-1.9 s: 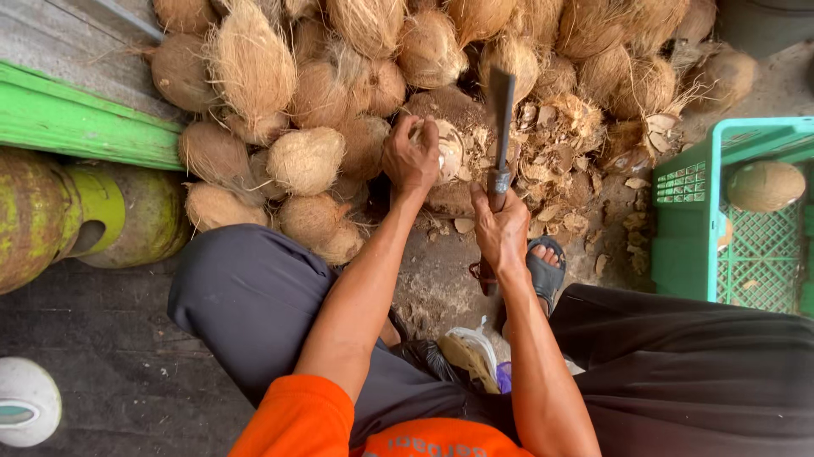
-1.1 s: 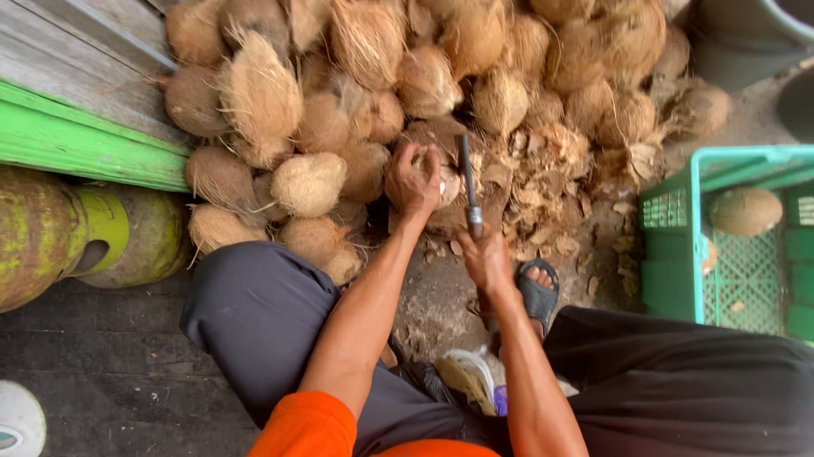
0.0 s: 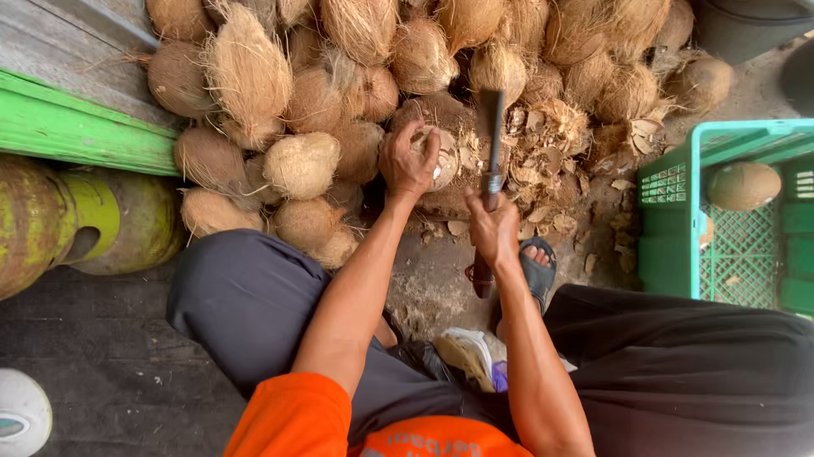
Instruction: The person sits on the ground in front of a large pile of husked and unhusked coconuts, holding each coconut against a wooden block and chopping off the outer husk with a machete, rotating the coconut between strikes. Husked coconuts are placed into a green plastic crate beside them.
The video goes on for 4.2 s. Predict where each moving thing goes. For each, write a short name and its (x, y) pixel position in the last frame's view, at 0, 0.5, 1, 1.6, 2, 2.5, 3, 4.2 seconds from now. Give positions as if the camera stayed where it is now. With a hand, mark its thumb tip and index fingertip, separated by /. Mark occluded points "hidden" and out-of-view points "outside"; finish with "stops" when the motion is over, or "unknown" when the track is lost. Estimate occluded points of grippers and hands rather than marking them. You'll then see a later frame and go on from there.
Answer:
partly shelled coconut: (430, 157) (423, 162) (417, 164) (421, 163) (421, 165) (402, 161) (406, 166) (411, 166)
machete with wooden handle: (492, 184) (473, 191) (467, 200) (483, 183) (480, 187) (473, 194) (534, 188) (464, 207)
left hand: (435, 130)/(421, 125) (423, 141)/(415, 132) (413, 144)/(403, 131) (415, 145)/(407, 135) (429, 147)/(418, 135) (422, 148)/(379, 128) (416, 155)/(399, 132) (408, 133)/(405, 143)
right hand: (471, 195)/(474, 213) (457, 213)/(459, 223) (456, 211)/(457, 213) (461, 193)/(470, 216) (459, 197)/(467, 218) (452, 204)/(462, 220) (509, 190)/(513, 208) (446, 215)/(453, 236)

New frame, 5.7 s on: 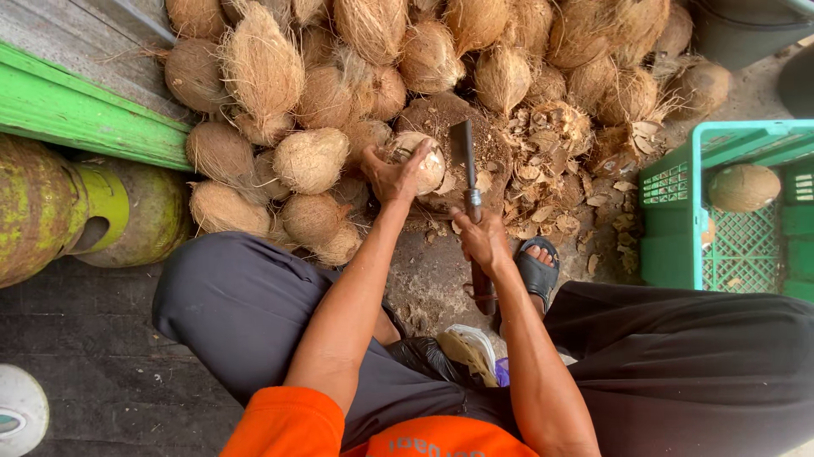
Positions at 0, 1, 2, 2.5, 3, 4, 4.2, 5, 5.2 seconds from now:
partly shelled coconut: (413, 163) (433, 157) (438, 159) (440, 160) (439, 161) (417, 163) stops
left hand: (425, 143)/(383, 143) (430, 128)/(424, 138) (442, 134)/(427, 134) (445, 139)/(428, 137) (446, 136)/(434, 136) (411, 124)/(401, 145) (406, 126)/(395, 149) (420, 132)/(408, 143) (423, 135)/(407, 146)
right hand: (454, 212)/(462, 227) (464, 200)/(472, 216) (457, 201)/(467, 223) (460, 201)/(467, 223) (460, 212)/(463, 220) (450, 205)/(460, 227) (452, 208)/(457, 228) (465, 202)/(470, 218) (460, 195)/(464, 217)

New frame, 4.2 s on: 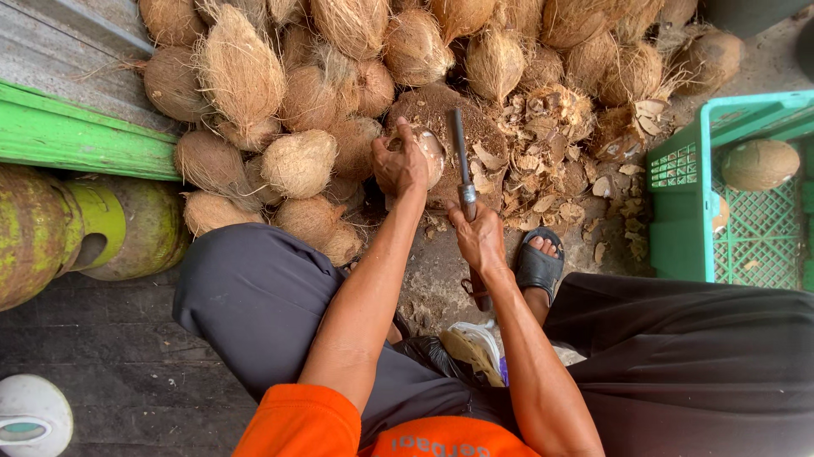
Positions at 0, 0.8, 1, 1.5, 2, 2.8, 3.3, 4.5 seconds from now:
machete with wooden handle: (468, 194) (480, 183) (481, 185) (479, 183) (481, 177) (495, 176) (456, 190) (485, 176)
left hand: (398, 121)/(390, 145) (413, 126)/(402, 137) (416, 128)/(401, 140) (403, 130)/(377, 147) (410, 124)/(407, 132) (411, 124)/(400, 124) (413, 124)/(393, 122) (402, 127)/(395, 130)
right hand: (449, 203)/(457, 223) (461, 196)/(468, 212) (457, 189)/(463, 211) (460, 193)/(470, 210) (458, 190)/(466, 215) (461, 182)/(464, 209) (441, 194)/(438, 205) (464, 187)/(470, 208)

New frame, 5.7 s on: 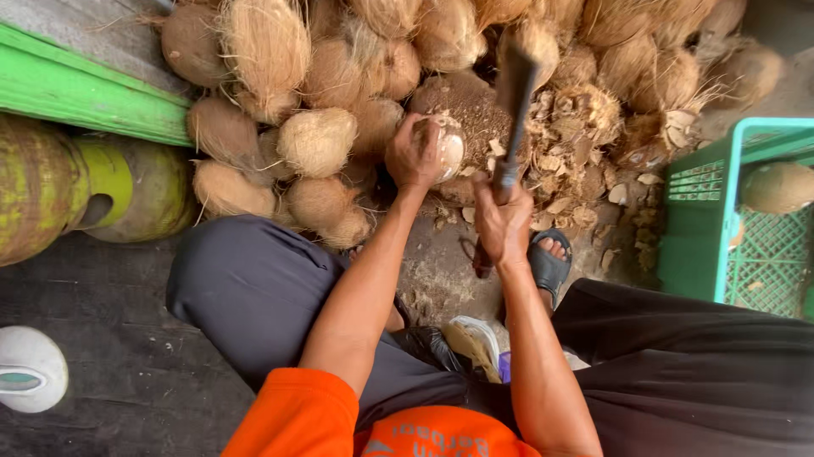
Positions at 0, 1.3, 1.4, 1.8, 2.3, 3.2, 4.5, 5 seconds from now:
machete with wooden handle: (505, 173) (505, 172) (510, 180) (514, 175) (480, 187) (496, 182) (493, 193) (479, 182)
left hand: (432, 120)/(428, 122) (433, 122)/(427, 126) (436, 122)/(426, 121) (435, 122)/(421, 118) (434, 122)/(418, 116) (435, 119)/(421, 113) (441, 113)/(417, 100) (429, 102)/(429, 113)
right hand: (479, 194)/(484, 212) (479, 185)/(485, 204) (477, 184)/(479, 200) (483, 184)/(486, 203) (461, 201)/(465, 215) (466, 187)/(476, 207) (478, 203)/(486, 209) (461, 187)/(469, 207)

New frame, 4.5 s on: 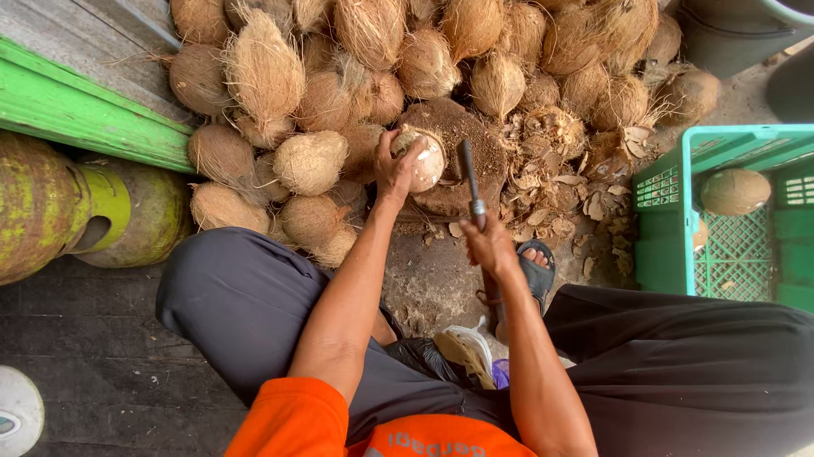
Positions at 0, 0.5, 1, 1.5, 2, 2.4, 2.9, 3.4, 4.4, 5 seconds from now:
machete with wooden handle: (477, 208) (464, 198) (462, 196) (479, 191) (469, 192) (457, 200) (451, 209) (493, 192) (463, 205) (464, 208)
left hand: (425, 136)/(402, 127) (413, 128)/(413, 139) (414, 129)/(410, 136) (428, 139)/(420, 136) (420, 138)/(412, 135) (420, 135)/(410, 134) (420, 130)/(408, 131) (415, 136)/(404, 139) (414, 137)/(398, 143) (416, 134)/(399, 131)
right hand: (464, 218)/(472, 224) (447, 203)/(456, 222) (443, 201)/(453, 223) (459, 196)/(468, 218) (451, 202)/(456, 220) (441, 206)/(452, 230) (434, 220)/(445, 239) (473, 201)/(477, 220) (448, 211)/(454, 229) (445, 225)/(456, 235)

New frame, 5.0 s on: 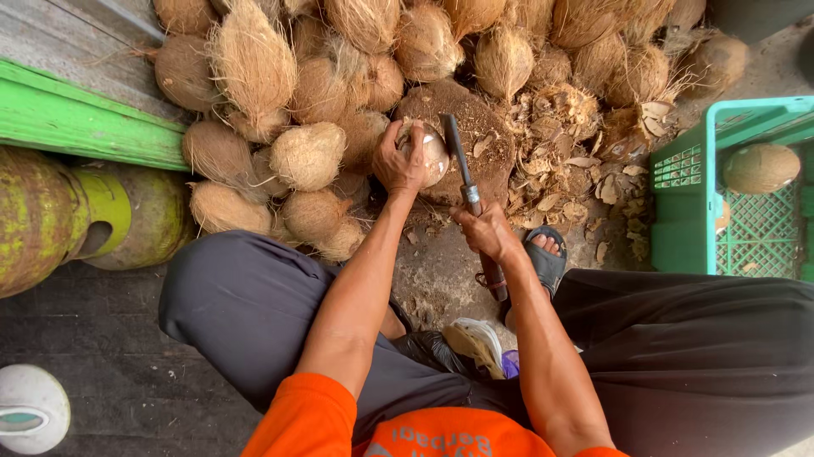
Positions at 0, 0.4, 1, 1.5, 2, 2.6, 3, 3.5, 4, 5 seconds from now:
partly shelled coconut: (418, 154) (430, 142) (422, 152) (432, 149) (428, 153) (434, 153) (429, 152) (436, 152) (431, 151) (430, 149)
machete with wooden handle: (471, 196) (465, 196) (490, 197) (486, 190) (475, 190) (483, 194) (477, 190) (475, 200) stops
left hand: (419, 119)/(401, 116) (452, 134)/(426, 104) (430, 146)/(420, 120) (439, 119)/(428, 123) (427, 124)/(421, 129) (439, 127)/(426, 129) (436, 122)/(425, 124) (446, 125)/(430, 122) (437, 125)/(426, 125) (437, 117)/(423, 118)
right hand: (451, 214)/(463, 223) (444, 202)/(452, 219) (469, 205)/(478, 212) (467, 192)/(472, 209) (459, 193)/(466, 214) (467, 193)/(472, 213) (454, 196)/(459, 217) (452, 200)/(461, 220) (453, 201)/(462, 221) (453, 214)/(462, 228)

